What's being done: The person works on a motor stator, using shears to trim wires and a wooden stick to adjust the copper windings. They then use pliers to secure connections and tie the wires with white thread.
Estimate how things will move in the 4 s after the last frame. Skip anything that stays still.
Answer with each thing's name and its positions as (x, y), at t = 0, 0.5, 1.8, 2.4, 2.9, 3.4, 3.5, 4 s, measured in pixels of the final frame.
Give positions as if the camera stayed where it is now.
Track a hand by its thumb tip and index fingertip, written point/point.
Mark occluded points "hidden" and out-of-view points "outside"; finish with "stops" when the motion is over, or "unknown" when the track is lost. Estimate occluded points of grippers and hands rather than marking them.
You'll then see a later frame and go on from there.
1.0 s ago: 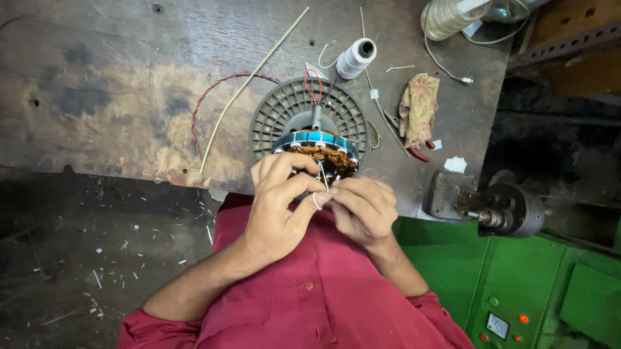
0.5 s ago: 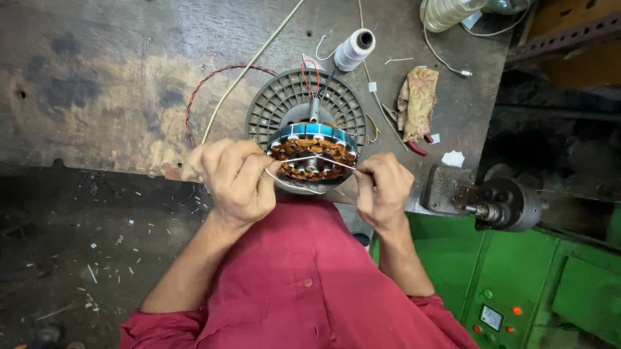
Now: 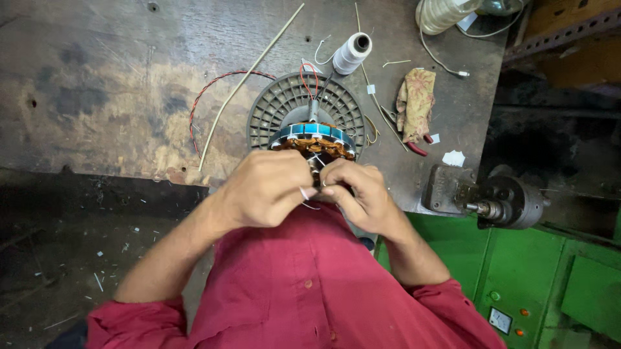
brass-handled shears: hidden hidden (381, 180) (360, 206) (349, 186) (395, 190) (402, 166) (375, 177)
piece of white thread: (306, 195) (313, 203) (306, 178) (320, 177) (334, 180) (297, 178) (268, 160) (272, 164)
left hand: (308, 193)/(308, 189) (319, 216)/(318, 203) (298, 161)/(298, 152) (299, 176)/(295, 168) (312, 185)/(308, 178) (258, 166)/(255, 161) (210, 131)/(202, 129) (187, 112)/(196, 89)
right hand: (328, 187)/(331, 185) (330, 199)/(331, 194) (374, 180)/(381, 192) (400, 235)/(372, 232) (400, 217)/(358, 219) (402, 205)/(372, 205) (410, 195)/(382, 192) (370, 179)/(380, 170)

